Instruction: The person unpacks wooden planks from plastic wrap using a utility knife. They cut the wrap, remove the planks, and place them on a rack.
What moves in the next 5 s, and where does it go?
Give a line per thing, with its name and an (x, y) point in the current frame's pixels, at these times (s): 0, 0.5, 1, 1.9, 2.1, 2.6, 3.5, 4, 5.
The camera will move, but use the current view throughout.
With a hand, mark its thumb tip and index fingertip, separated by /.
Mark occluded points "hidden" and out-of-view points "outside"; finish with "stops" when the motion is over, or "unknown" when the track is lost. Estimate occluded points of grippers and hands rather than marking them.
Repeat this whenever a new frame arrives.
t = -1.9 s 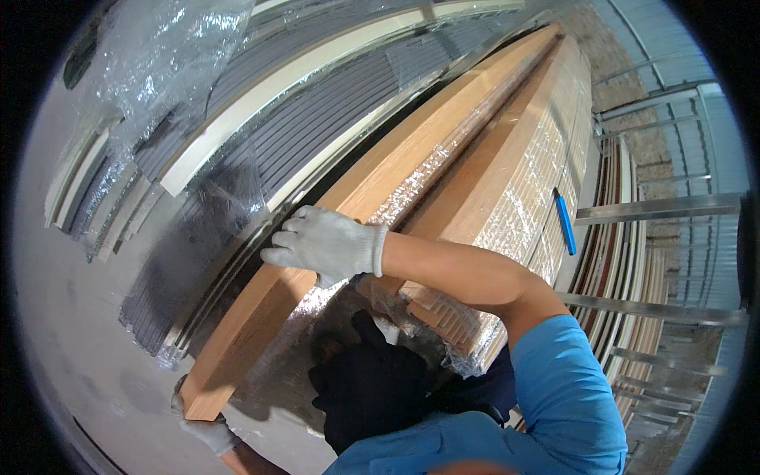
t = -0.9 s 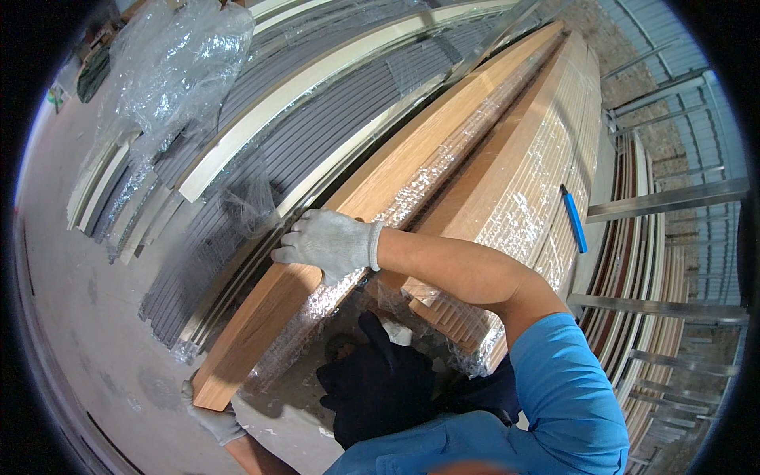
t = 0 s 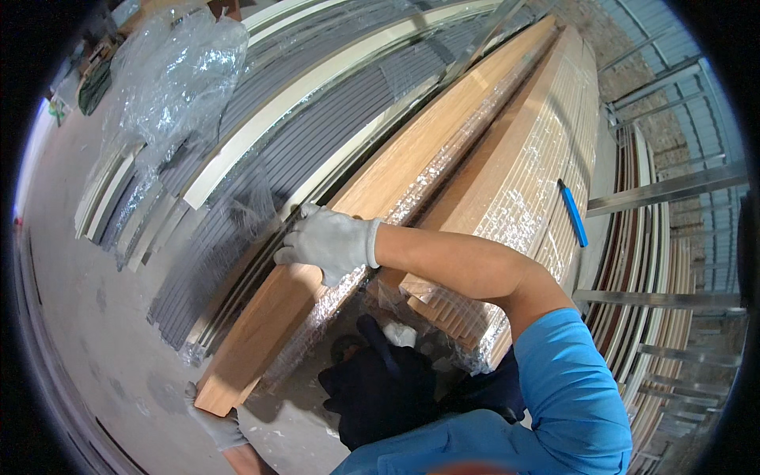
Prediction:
stack of unwrapped wooden planks: (382, 186) (381, 181) (383, 185) (381, 183) (379, 184) (376, 183) (349, 208) stops
crumpled clear plastic wrap: (180, 81) (180, 81) (180, 81) (180, 81) (180, 81) (180, 81) (180, 62) (363, 46) (484, 98)
left hand: (184, 385)/(201, 373) (187, 386)/(201, 375) (188, 393)/(204, 380) (170, 395)/(202, 373) (175, 391)/(204, 371) (177, 380)/(204, 362) (182, 111)/(137, 65) (272, 108)/(265, 79) (466, 132)/(440, 98)
right hand: (330, 274)/(285, 256) (321, 274)/(284, 256) (330, 266)/(290, 252) (318, 265)/(283, 250) (318, 262)/(281, 250) (320, 263)/(290, 248) (290, 161)/(268, 87) (374, 61)/(371, 23) (496, 137)/(508, 97)

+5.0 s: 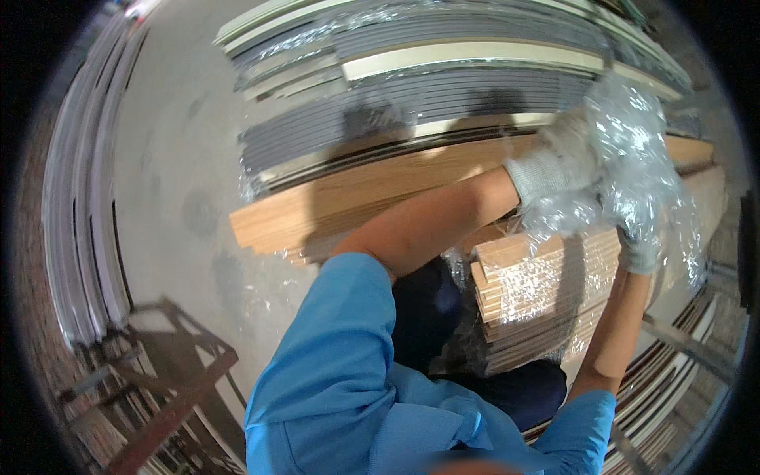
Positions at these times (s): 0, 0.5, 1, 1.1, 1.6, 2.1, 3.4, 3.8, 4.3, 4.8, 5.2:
stack of unwrapped wooden planks: (439, 169) (472, 171) (545, 164) (542, 166) (548, 168) (554, 171) (560, 165) stops
crumpled clear plastic wrap: (623, 160) (674, 197) (709, 204) (707, 200) (672, 152) (642, 144) (620, 114) (611, 125) (618, 120) (613, 125) (614, 110)
left hand: (597, 171)/(593, 132) (415, 189)/(404, 176) (504, 179)/(503, 142) (501, 182)/(505, 139) unknown
right hand: (613, 198)/(641, 175) (684, 234)/(689, 216) (712, 227)/(719, 214) (706, 222)/(714, 203) (674, 154)/(679, 151) (643, 170)/(667, 155) (609, 163)/(619, 148) (606, 153)/(613, 153) (596, 146)/(612, 145) (593, 145)/(604, 145) (617, 101)/(621, 91)

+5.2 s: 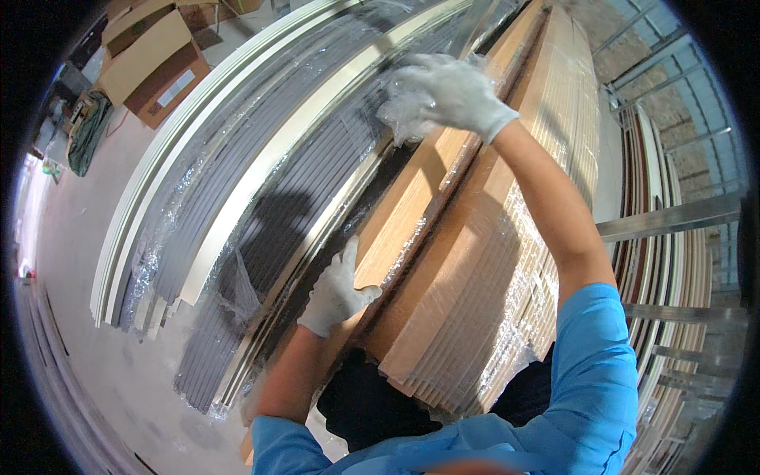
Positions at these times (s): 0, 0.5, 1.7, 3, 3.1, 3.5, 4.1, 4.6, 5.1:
stack of unwrapped wooden planks: (406, 208) (403, 203) (415, 195) (450, 188) stops
crumpled clear plastic wrap: (410, 104) (439, 104) (435, 97) stops
blue utility knife: hidden hidden (567, 256) (557, 234) (566, 228) (614, 246) (564, 244) (464, 315) (391, 321)
plastic-wrapped bundle of wooden planks: (493, 232) (493, 232) (493, 232) (493, 232) (493, 232) (493, 232) (493, 232) (493, 232) (488, 212)
left hand: (376, 292)/(350, 237) (378, 302)/(351, 247) (369, 294)/(342, 229) (374, 320)/(351, 281) (380, 333)/(362, 296) (327, 383)/(326, 348) (436, 395)/(429, 387) (405, 396)/(385, 381) (373, 369)/(368, 346)
right hand: (405, 95)/(402, 76) (424, 132)/(438, 127) (566, 247)/(573, 233) (559, 253)/(568, 246) (568, 248)/(575, 244) (601, 242)/(594, 243) (549, 262)/(540, 251) (481, 316)/(475, 299) (405, 323)/(406, 312)

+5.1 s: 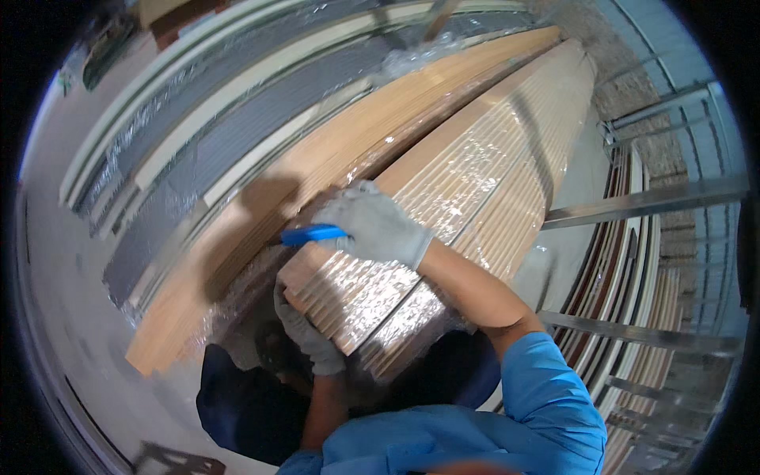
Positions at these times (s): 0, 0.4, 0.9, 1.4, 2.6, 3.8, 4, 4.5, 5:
blue utility knife: (309, 235) (305, 242) (285, 243) (252, 206) (449, 178) (374, 364) (374, 366) (368, 307) (463, 215)
plastic-wrapped bundle of wooden planks: (439, 166) (427, 190) (443, 189) (419, 156) (382, 201) stops
left hand: (286, 299)/(289, 278) (313, 315)/(309, 293) (297, 306)/(292, 284) (280, 267)/(264, 245) (304, 318)/(273, 293) (350, 385)/(335, 360) (381, 388)/(350, 362) (373, 379)/(353, 372) (360, 374)/(349, 354)
right hand: (322, 239)/(327, 232) (309, 256)/(330, 237) (296, 260)/(317, 238) (263, 219)/(284, 203) (463, 189)/(442, 187) (423, 367)/(372, 347) (422, 366)/(393, 348) (391, 305)/(373, 290) (473, 208)/(461, 196)

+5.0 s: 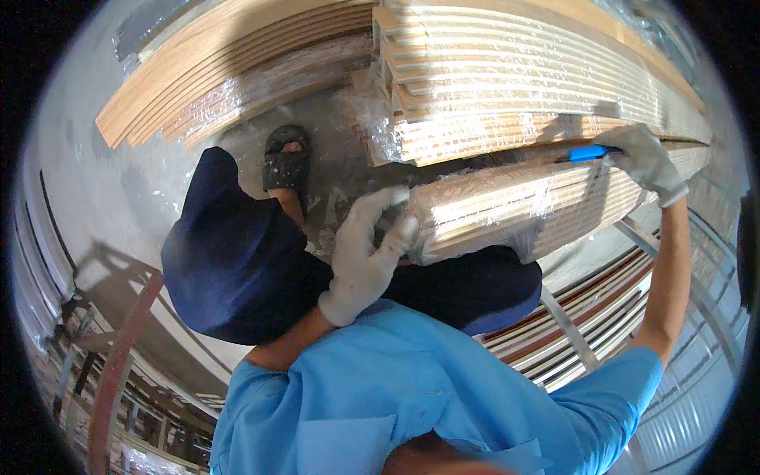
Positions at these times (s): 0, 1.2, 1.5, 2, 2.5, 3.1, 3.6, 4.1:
blue utility knife: (587, 153) (576, 156) (579, 162) (521, 158) (568, 164) (524, 160) (609, 157) (613, 144)
left hand: (409, 233)/(412, 204) (401, 220)/(416, 189) (413, 210)/(445, 192) (419, 211)/(433, 202) (414, 193)/(418, 170) (411, 193)/(415, 176) (430, 197)/(429, 178) (511, 210)/(510, 177)
right hand: (600, 156)/(595, 138) (591, 163)/(582, 144) (593, 169)/(586, 148) (534, 164)/(523, 142) (587, 163)/(577, 148) (532, 165)/(517, 144) (628, 144)/(616, 140) (619, 153)/(613, 138)

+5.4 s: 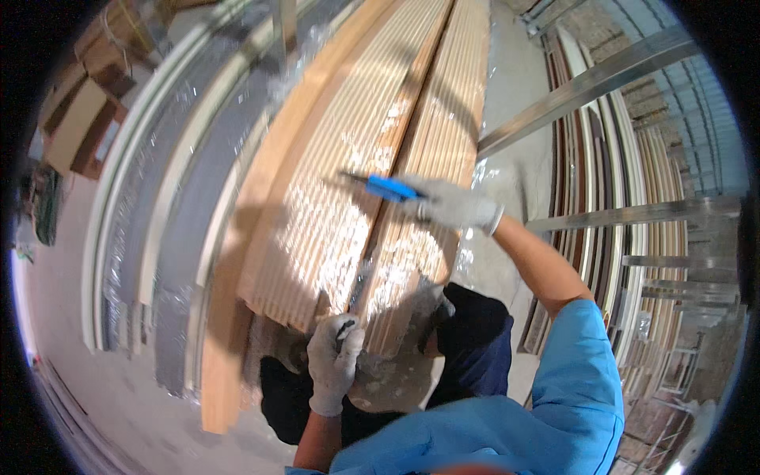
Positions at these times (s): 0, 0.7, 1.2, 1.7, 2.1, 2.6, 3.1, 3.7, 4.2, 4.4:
blue utility knife: (386, 186) (622, 328) (649, 314) (635, 120) (589, 35) outside (404, 91) (392, 170) (428, 58) (436, 40)
right hand: (401, 207)/(393, 185) (626, 340)/(620, 344) (650, 320)/(645, 332) (638, 125)/(633, 135) (590, 35)/(591, 41) outside (415, 84)/(404, 86) (401, 156)/(392, 158) (434, 50)/(426, 52) (441, 32)/(434, 33)

